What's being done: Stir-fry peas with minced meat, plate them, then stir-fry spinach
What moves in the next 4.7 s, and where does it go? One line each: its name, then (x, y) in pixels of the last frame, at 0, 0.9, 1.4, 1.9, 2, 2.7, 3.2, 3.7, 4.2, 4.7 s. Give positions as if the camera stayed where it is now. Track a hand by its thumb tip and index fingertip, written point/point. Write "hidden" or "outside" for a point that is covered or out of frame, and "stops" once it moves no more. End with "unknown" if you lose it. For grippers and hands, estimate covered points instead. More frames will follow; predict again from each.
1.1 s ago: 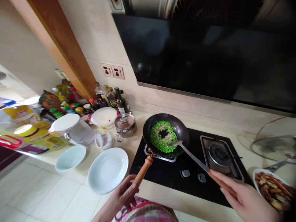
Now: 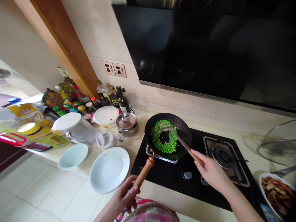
metal spatula with wooden handle: (184, 144) (193, 154) (182, 151) (179, 146) (179, 148) (188, 148) (188, 149) (182, 150) (190, 146) (187, 133)
right hand: (197, 161)/(190, 151) (214, 178)/(203, 165) (201, 169)/(192, 158) (192, 163)/(185, 152) (197, 167)/(188, 156) (202, 164)/(194, 153) (203, 167)/(195, 157) (199, 167)/(191, 156) (208, 163)/(200, 158) (198, 128)/(197, 131)

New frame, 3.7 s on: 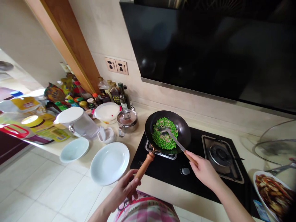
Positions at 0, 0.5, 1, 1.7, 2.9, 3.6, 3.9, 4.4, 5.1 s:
metal spatula with wooden handle: (180, 146) (188, 142) (186, 129) (181, 162) hidden (184, 148) (185, 149) (188, 147) (196, 142)
right hand: (196, 162)/(189, 152) (205, 158)/(198, 154) (197, 125)/(195, 128) (211, 203)/(197, 203) unknown

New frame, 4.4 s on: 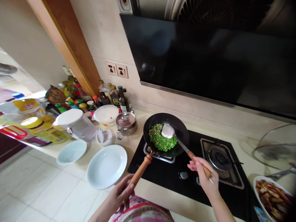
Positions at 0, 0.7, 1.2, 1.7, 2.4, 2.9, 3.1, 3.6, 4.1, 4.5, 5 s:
metal spatula with wooden handle: (186, 149) (193, 144) (190, 148) (187, 141) (183, 131) (174, 153) (173, 170) (187, 133) (187, 125) (178, 134) (182, 166)
green peas with minced meat: (162, 138) (163, 136) (163, 136) (161, 134) (158, 131) (158, 136) (158, 137) (157, 132) (159, 134) (164, 138) (163, 140)
left hand: (135, 181)/(135, 175) (136, 179)/(135, 174) (136, 180)/(135, 174) (136, 179)/(135, 174) (136, 180)/(136, 175) (136, 180)/(136, 174) (135, 181)/(136, 175) (130, 185)/(132, 178) (117, 177)/(119, 173) (118, 178)/(117, 175) (120, 179)/(123, 177)
right hand: (192, 158)/(189, 154) (200, 161)/(197, 156) (200, 162)/(197, 158) unknown

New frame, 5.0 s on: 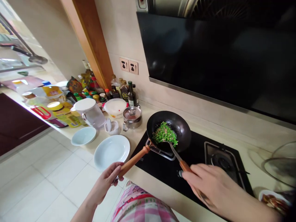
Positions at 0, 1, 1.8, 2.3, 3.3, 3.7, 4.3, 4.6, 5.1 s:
metal spatula with wooden handle: (180, 160) (186, 128) (189, 164) (198, 131) (178, 134) (187, 166) (186, 132) (199, 126) (181, 129)
green peas with minced meat: (165, 134) (160, 129) (164, 134) (163, 131) (161, 132) (163, 133) (161, 128) stops
left hand: (122, 164)/(124, 164) (117, 169)/(123, 169) (127, 180)/(127, 179) (126, 179)/(130, 174) (133, 181)/(134, 169) (134, 180)/(135, 170) (133, 181)/(134, 170) (132, 179)/(134, 168) (132, 176)/(132, 168)
right hand: (194, 176)/(187, 175) (199, 124)/(198, 126) (209, 187)/(192, 183) (203, 124)/(203, 126) (187, 146)/(181, 144) (209, 190)/(194, 184) (200, 128)/(199, 129) (206, 123)/(207, 124) (188, 140)/(183, 137)

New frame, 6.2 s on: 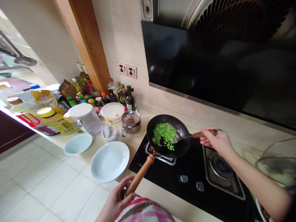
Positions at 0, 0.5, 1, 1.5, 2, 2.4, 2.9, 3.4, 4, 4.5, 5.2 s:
metal spatula with wooden handle: (191, 136) (187, 130) (183, 136) (185, 161) (199, 130) (184, 136) (185, 150) (192, 134) (182, 151) (176, 156) (176, 156)
green peas with minced meat: (164, 134) (161, 134) (162, 139) (163, 139) (165, 134) (163, 139) (165, 141) (164, 138) (166, 138) (163, 138) (163, 138)
left hand: (136, 190)/(136, 179) (136, 189)/(135, 179) (136, 190)/(135, 179) (137, 191)/(136, 179) (136, 191)/(136, 179) (137, 191)/(136, 179) (136, 191)/(135, 178) (139, 196)/(139, 182) (104, 179)/(100, 183) (102, 174)/(96, 182) (97, 179)/(94, 176)
right hand: (203, 129)/(202, 131) (201, 126)/(199, 127) (189, 147)/(183, 144) (202, 174)/(193, 176) (208, 127)/(208, 127) (194, 144)/(190, 143) (203, 165)/(194, 162) (199, 125)/(198, 128) (191, 170)/(183, 162) (187, 178)/(189, 178) (185, 181)/(184, 175)

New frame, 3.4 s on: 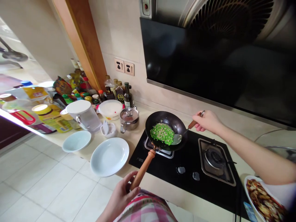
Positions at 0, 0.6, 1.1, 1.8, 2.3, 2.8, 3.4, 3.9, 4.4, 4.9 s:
metal spatula with wooden handle: (189, 128) (180, 144) (174, 150) (174, 150) (175, 150) (191, 161) (198, 125) (182, 135) (201, 129) (189, 139)
small pale blue-white plate: (110, 156) (110, 156) (110, 157) (107, 160) (106, 165) (115, 153) (120, 149) (129, 142) (149, 129) (159, 127)
green peas with minced meat: (162, 133) (164, 133) (161, 134) (161, 134) (161, 134) (163, 133) (163, 132) (159, 131) (171, 119) (157, 129)
left hand: (140, 185)/(139, 174) (105, 172)/(101, 176) (102, 169)/(97, 176) (98, 173)/(95, 171) (101, 177)/(93, 173) (109, 166)/(104, 158) (112, 161)/(105, 150) (119, 151)/(114, 143) (143, 132)/(138, 125) (152, 131)/(149, 124)
right hand: (195, 119)/(194, 121) (188, 160)/(180, 153) (184, 170)/(186, 169) (183, 172)/(181, 167) (183, 164)/(175, 156) (207, 174)/(205, 174) (205, 121)/(206, 121) (193, 136)/(192, 136) (219, 130)/(217, 130) (204, 152)/(202, 147)

